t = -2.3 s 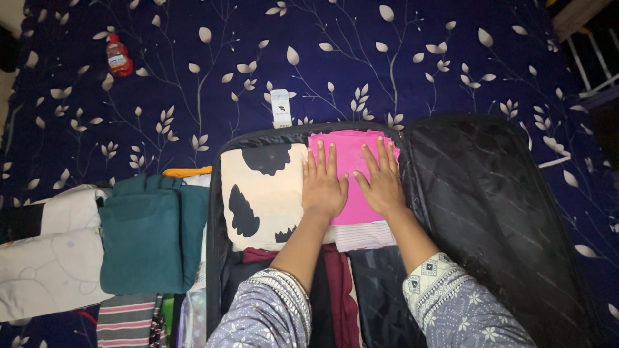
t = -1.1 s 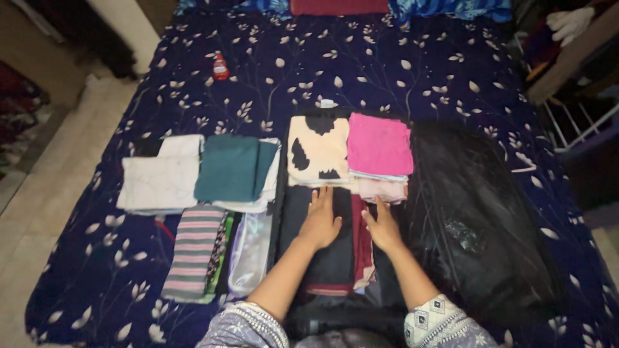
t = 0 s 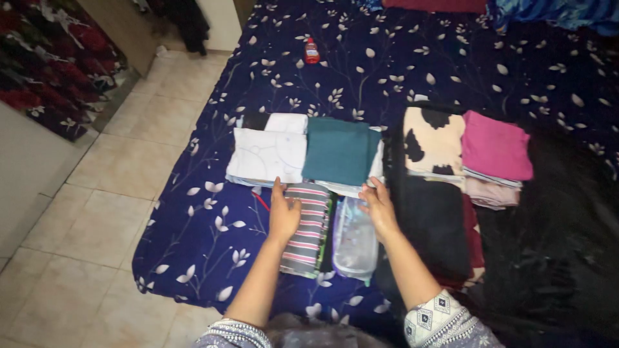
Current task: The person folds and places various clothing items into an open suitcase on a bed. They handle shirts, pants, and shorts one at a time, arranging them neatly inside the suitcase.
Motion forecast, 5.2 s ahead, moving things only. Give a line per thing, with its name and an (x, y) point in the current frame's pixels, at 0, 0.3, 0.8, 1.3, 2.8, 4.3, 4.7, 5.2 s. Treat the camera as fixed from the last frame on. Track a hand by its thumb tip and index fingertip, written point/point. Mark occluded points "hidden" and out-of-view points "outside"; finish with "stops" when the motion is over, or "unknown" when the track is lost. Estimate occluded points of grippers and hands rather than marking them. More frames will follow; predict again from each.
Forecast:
white garment with line drawing: (267, 156) (267, 156) (269, 156) (278, 160) (313, 177) (483, 248) (477, 247) (476, 248)
left hand: (297, 201)/(275, 177) (266, 195)/(245, 174) (247, 183)/(230, 170) (250, 170)/(239, 162) (282, 167)/(301, 161) (471, 247)/(465, 215) (471, 263)/(462, 227) (476, 266)/(465, 227)
right hand: (365, 187)/(371, 178) (338, 182)/(347, 175) (309, 176)/(317, 173) (301, 172)/(319, 167) (366, 176)/(344, 178) (496, 252)/(499, 232) (477, 267)/(482, 234) (479, 267)/(481, 234)

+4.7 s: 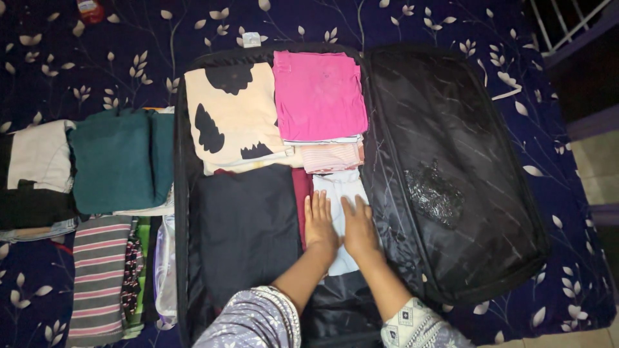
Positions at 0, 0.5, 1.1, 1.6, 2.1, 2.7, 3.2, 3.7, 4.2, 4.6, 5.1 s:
white garment with line drawing: (342, 218) (344, 219) (360, 217) (360, 217) (360, 217) (360, 217) (360, 217) (360, 217) hidden hidden hidden
gray and pink striped garment: (99, 280) (99, 280) (99, 280) (99, 280) (145, 260) (148, 258) (128, 290) (205, 257) (329, 230) (342, 216) (343, 222)
left hand: (343, 236)/(328, 198) (345, 240)/(329, 198) (289, 224)/(285, 187) (127, 257)/(110, 228) (154, 270)/(147, 260) (144, 272)/(149, 273) (117, 262)/(142, 254) (192, 236)/(218, 218) (316, 216)/(324, 198) (335, 218)/(332, 190) (330, 221)/(312, 191)
right hand: (347, 239)/(346, 202) (354, 235)/(350, 199) (306, 204)/(311, 183) (178, 240)/(185, 219) (169, 264)/(196, 249) (160, 264)/(175, 259) (152, 281)/(156, 276) (229, 258)/(234, 236) (352, 242)/(350, 219) (363, 230)/(364, 211) (355, 237)/(366, 215)

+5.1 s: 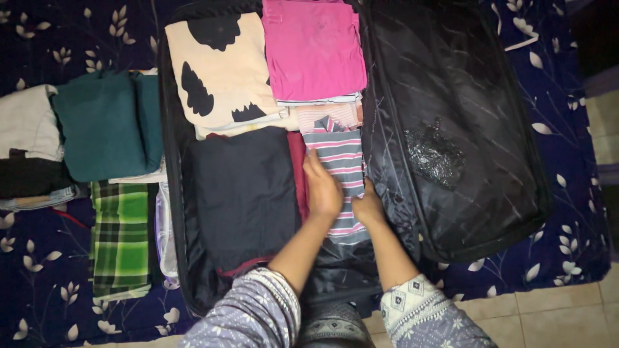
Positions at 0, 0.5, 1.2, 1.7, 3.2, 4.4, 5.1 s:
gray and pink striped garment: (342, 182) (343, 188) (372, 178) (372, 178) (372, 178) hidden hidden
green plaid garment: (121, 240) (121, 240) (121, 240) (121, 240) (125, 233) (352, 197) (351, 188)
left hand: (329, 180)/(310, 150) (340, 175)/(333, 143) (239, 183)/(233, 153) (137, 221)/(126, 195) (89, 230)/(139, 227) (331, 191)/(328, 164) (356, 176)/(353, 141)
right hand: (355, 197)/(367, 175) (355, 204)/(372, 181) (271, 189)/(277, 169) (194, 222)/(199, 207) (148, 240)/(150, 233) (375, 206)/(381, 177) (348, 219)/(358, 172)

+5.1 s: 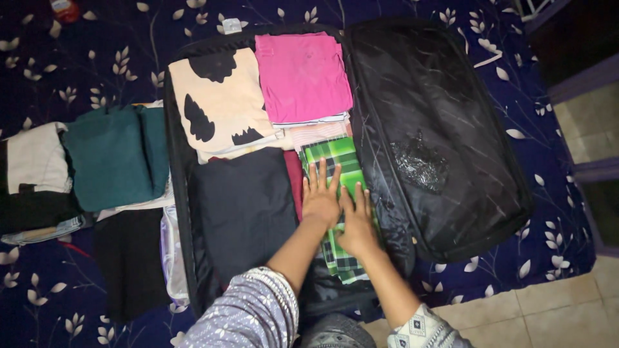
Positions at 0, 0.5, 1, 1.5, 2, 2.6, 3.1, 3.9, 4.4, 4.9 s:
green plaid garment: (340, 205) (343, 206) (345, 199) (361, 196) stops
black and white shorts: (33, 177) (33, 177) (33, 177) (33, 177) (33, 177) (33, 177) (40, 176) (28, 184) (16, 205) (25, 202)
left hand: (344, 193)/(338, 161) (340, 192)/(338, 166) (337, 183)/(324, 156) (224, 198)/(208, 165) (120, 219)/(99, 196) (113, 207)/(96, 191) (62, 200)/(41, 195) (48, 213)/(45, 208) (38, 216)/(57, 209) (72, 203)/(81, 198)
right hand: (339, 234)/(346, 189) (332, 237)/(340, 186) (350, 202)/(364, 178) (270, 202)/(285, 178) (189, 206)/(205, 183) (164, 192)/(177, 176) (122, 177)/(141, 160) (78, 179)/(88, 177) (79, 189)/(89, 183) (83, 197)/(100, 182)

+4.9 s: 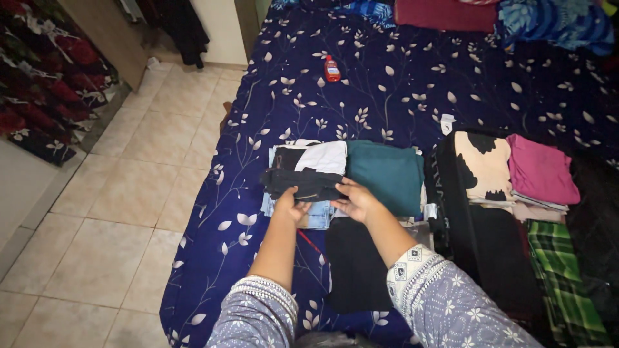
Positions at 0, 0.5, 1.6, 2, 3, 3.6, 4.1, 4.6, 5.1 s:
black and white shorts: (307, 172) (307, 173) (377, 231) (440, 262) (498, 252) (486, 253) (478, 257) (478, 256) (496, 252)
left hand: (297, 186)/(298, 185) (301, 190)/(302, 193) (329, 201)/(347, 188) (400, 188)/(416, 197) (457, 231)/(438, 207) (488, 242)/(469, 210) (481, 244)/(460, 213) (484, 240)/(465, 211) (461, 226)/(453, 197)
right hand: (337, 185)/(338, 178) (330, 187)/(331, 188) (442, 183)/(411, 184) (487, 246)/(462, 226) (521, 261)/(511, 242) (489, 263)/(489, 246) (484, 265)/(493, 250) (493, 263)/(504, 251) (474, 226)/(481, 212)

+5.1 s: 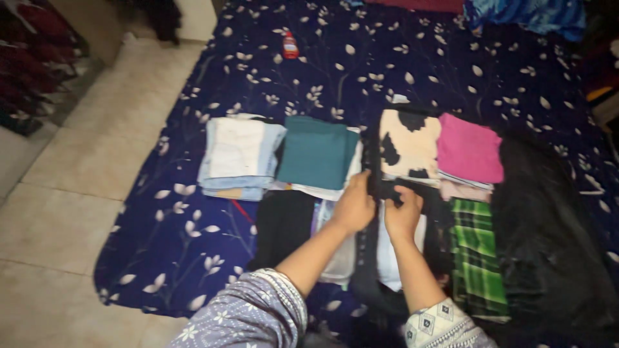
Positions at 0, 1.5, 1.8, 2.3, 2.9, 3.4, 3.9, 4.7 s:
light blue and white denim shorts: (240, 155) (243, 161) (245, 164) (214, 171) (281, 177) (389, 202) (423, 217) (411, 223)
left hand: (367, 199)/(363, 173) (250, 169)/(248, 176) (252, 176)/(254, 185) (218, 174)/(253, 168) (258, 166)/(289, 156) (336, 165)/(374, 163) (389, 195)/(386, 193) (408, 215)/(394, 181)
right hand: (390, 203)/(397, 189) (264, 143)/(270, 128) (258, 147)/(266, 139) (241, 180)/(236, 171) (348, 178)/(352, 169) (429, 217)/(433, 179) (453, 234)/(457, 201) (406, 218)/(419, 194)

